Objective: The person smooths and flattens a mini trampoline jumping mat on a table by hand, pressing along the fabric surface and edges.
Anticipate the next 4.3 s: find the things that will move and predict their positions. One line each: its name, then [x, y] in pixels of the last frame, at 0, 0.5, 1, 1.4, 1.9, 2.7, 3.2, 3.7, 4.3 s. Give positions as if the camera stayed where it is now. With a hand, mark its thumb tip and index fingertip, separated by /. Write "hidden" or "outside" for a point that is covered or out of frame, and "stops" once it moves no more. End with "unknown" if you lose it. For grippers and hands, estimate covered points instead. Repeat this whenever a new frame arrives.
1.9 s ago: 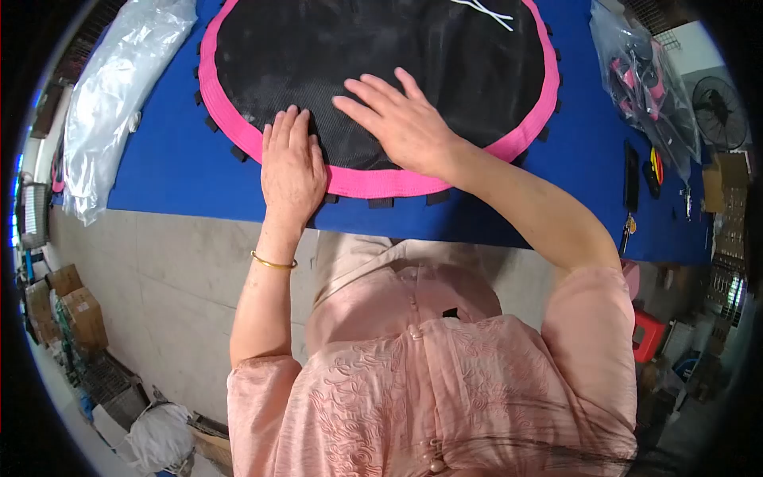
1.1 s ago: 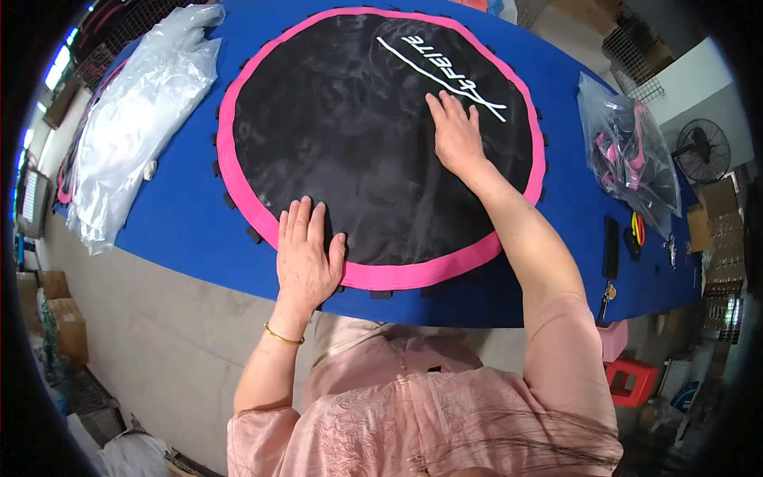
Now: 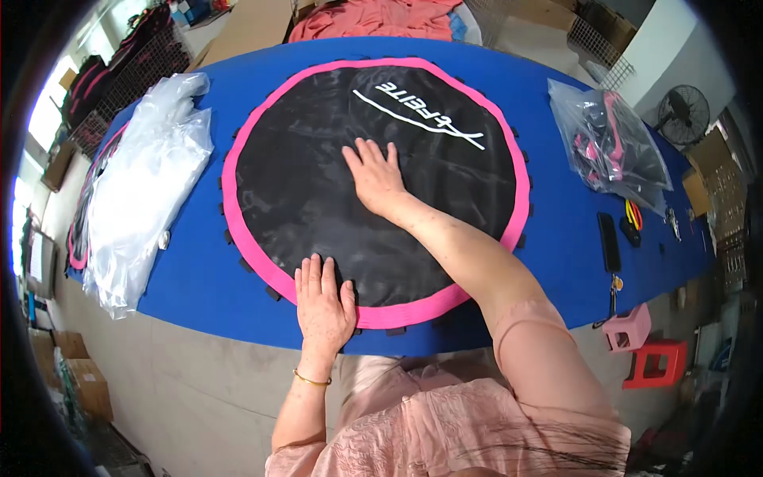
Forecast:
left hand: [347, 284]/[328, 259] [341, 284]/[327, 259] [403, 370]/[416, 351] [425, 398]/[428, 380] [412, 385]/[416, 381] [357, 316]/[354, 304] [369, 313]/[355, 294] stops
right hand: [361, 171]/[348, 146] [378, 250]/[349, 230] [392, 239]/[361, 218] [391, 237]/[361, 218] [392, 240]/[363, 218] [438, 216]/[417, 189] [496, 192]/[482, 163] [489, 190]/[474, 159] [422, 215]/[392, 189]

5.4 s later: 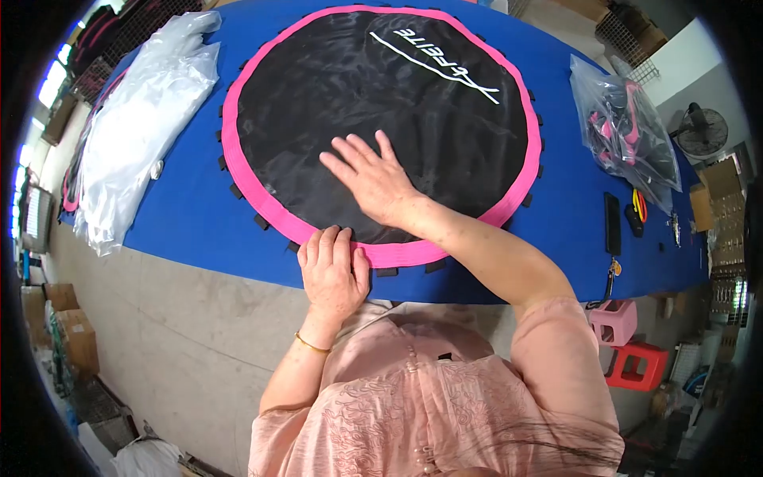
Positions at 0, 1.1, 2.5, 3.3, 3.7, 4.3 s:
small black ring: hidden hidden [382, 222] [429, 222] [429, 176] [428, 168]
right hand: [357, 179]/[326, 153] [366, 201]/[338, 178] [395, 187]/[395, 151] [485, 161]/[487, 139] [498, 161]/[499, 141] [498, 160]/[499, 141]

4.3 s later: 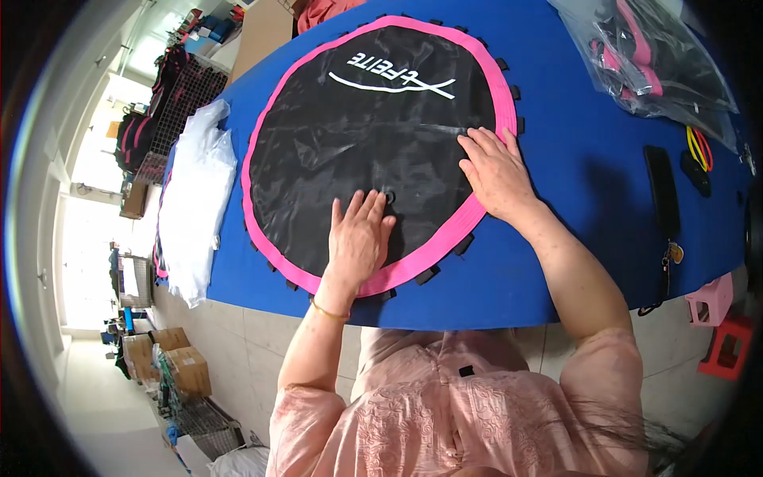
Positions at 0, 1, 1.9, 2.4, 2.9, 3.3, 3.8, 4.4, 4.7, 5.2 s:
small black ring: [389, 198] [472, 143] [465, 153] [461, 157] [445, 213] [462, 189] [459, 185] [441, 217] [460, 185] [412, 158]
left hand: [389, 219]/[380, 195] [454, 165]/[466, 136] [444, 175]/[457, 144] [431, 182]/[457, 150] [422, 241]/[440, 207] [438, 217]/[455, 182] [439, 211]/[454, 180] [417, 248]/[434, 212] [437, 214]/[452, 179] [388, 184]/[406, 153]
right hand: [465, 161]/[465, 137] [485, 147]/[485, 125] stops

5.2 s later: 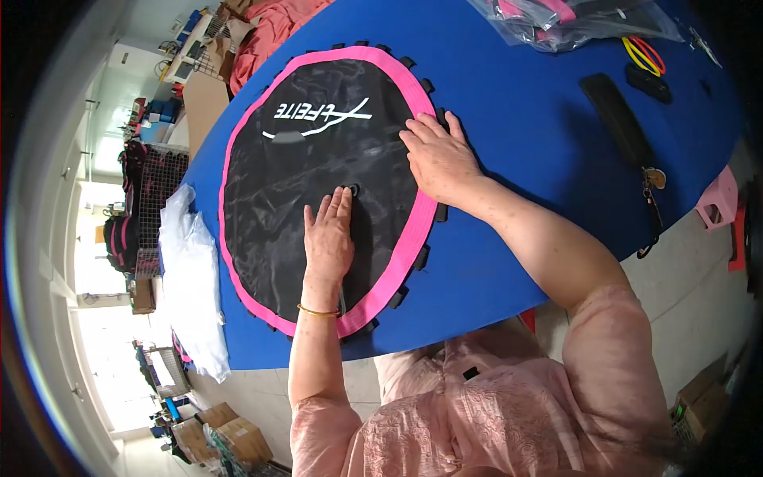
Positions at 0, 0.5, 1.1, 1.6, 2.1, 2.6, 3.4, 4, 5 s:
small black ring: [353, 190] [387, 231] [394, 233] [347, 242] [346, 257] [331, 176] [326, 248] [340, 260] [345, 252]
left hand: [339, 222]/[345, 187] [373, 265]/[379, 227] [382, 269]/[385, 229] [336, 279]/[339, 241] [336, 291]/[337, 255] [322, 204]/[325, 174] [317, 284]/[318, 247] [334, 292]/[332, 259] [335, 282]/[337, 248]

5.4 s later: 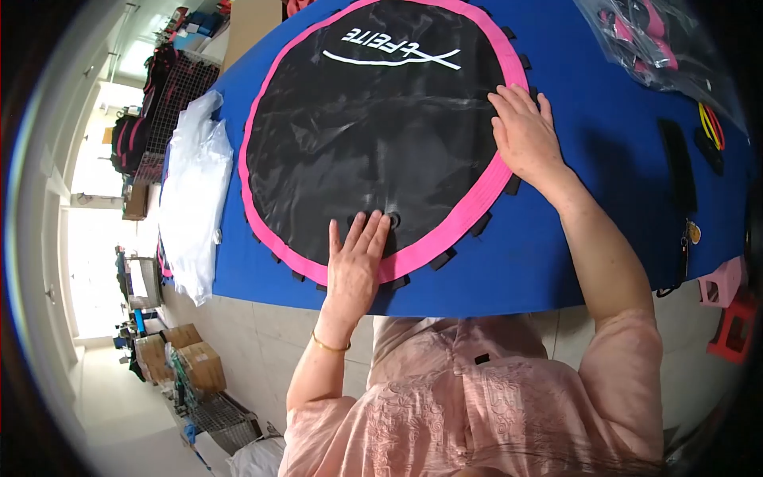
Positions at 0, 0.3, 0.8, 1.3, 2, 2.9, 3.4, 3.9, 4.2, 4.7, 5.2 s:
small black ring: [392, 221] [376, 219] [354, 208] [366, 241] [404, 189] [277, 195] [279, 192] [278, 193] [277, 191] [280, 180] [276, 182]
left hand: [371, 253]/[385, 214] [355, 248]/[373, 212] [333, 243]/[345, 203] [347, 276]/[359, 238] [386, 221]/[392, 184] [279, 209]/[275, 192] [281, 210]/[276, 192] [281, 209]/[276, 191] [276, 210]/[274, 190] [273, 199]/[273, 179] [275, 205]/[271, 182]
right hand: [499, 119]/[495, 95] [500, 119]/[496, 94] [500, 117]/[494, 94] [499, 117]/[493, 94] [502, 117]/[496, 93] [503, 114]/[498, 93] [512, 96]/[509, 85] [508, 65]/[518, 52] [494, 77]/[506, 74] [498, 63]/[515, 49] [493, 59]/[508, 36]

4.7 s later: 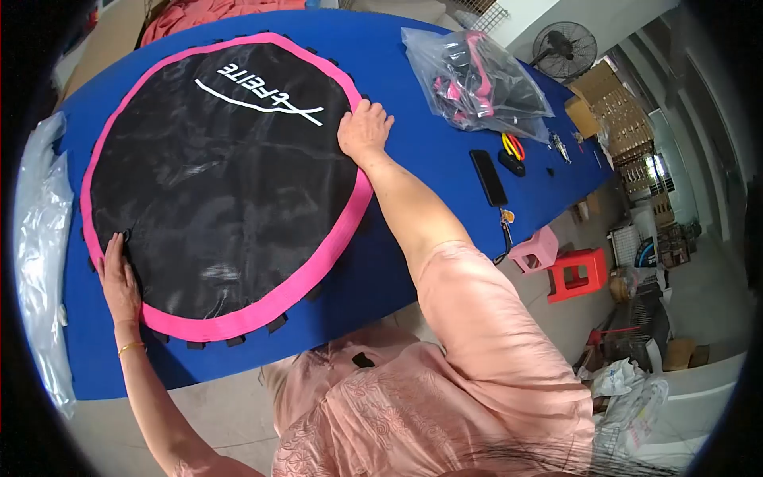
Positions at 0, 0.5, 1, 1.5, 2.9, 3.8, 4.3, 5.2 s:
right hand: [348, 116]/[363, 105] [346, 113]/[361, 94] [300, 132]/[290, 121] unknown

